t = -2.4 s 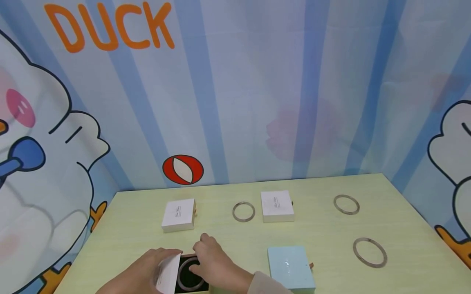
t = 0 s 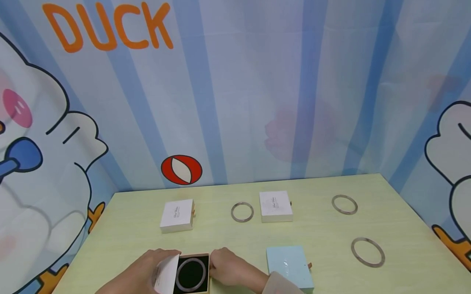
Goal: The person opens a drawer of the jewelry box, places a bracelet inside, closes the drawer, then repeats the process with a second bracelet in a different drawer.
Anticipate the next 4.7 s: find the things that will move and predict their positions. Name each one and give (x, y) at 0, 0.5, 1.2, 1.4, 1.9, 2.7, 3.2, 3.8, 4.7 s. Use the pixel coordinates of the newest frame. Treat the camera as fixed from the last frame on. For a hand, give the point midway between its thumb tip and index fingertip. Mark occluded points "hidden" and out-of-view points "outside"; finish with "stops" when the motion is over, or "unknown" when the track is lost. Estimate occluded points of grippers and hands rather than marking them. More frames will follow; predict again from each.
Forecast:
right hand: (216, 262) (217, 262) (216, 263) (215, 263) (213, 265) (209, 266) stops

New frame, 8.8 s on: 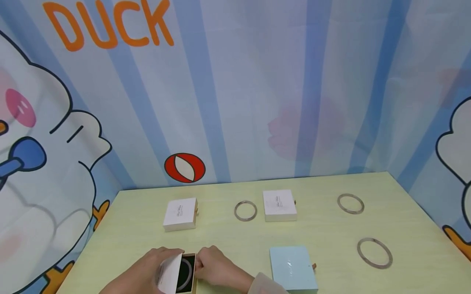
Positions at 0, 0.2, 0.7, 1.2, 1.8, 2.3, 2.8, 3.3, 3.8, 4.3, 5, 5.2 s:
right hand: (204, 264) (204, 263) (204, 264) (203, 264) (201, 265) (201, 265) (198, 265) (198, 264) (197, 264) (194, 266) stops

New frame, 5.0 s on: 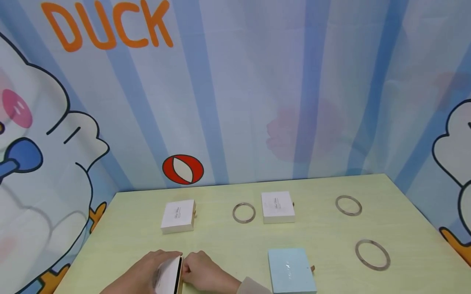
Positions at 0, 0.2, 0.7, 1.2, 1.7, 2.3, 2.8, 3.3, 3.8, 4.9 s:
left hand: (184, 265) (183, 265) (183, 264) (183, 265) (183, 264) (184, 263) (185, 259) (186, 250) (185, 245) (182, 225)
right hand: (191, 268) (190, 268) (189, 268) (186, 270) (185, 270) (188, 268) (188, 263) (191, 245) (196, 233) (195, 217)

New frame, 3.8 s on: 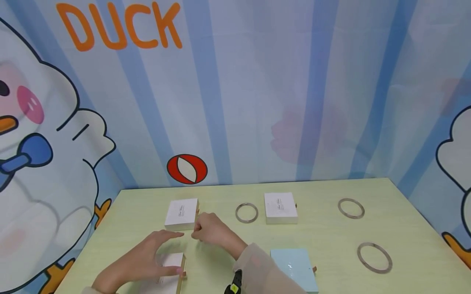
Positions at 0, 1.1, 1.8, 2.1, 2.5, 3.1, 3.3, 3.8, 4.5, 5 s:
left hand: (188, 242) (185, 223) (189, 211) (190, 207) (191, 205) (193, 203) (195, 204) (194, 205) (196, 207) (197, 208)
right hand: (199, 231) (199, 216) (202, 209) stops

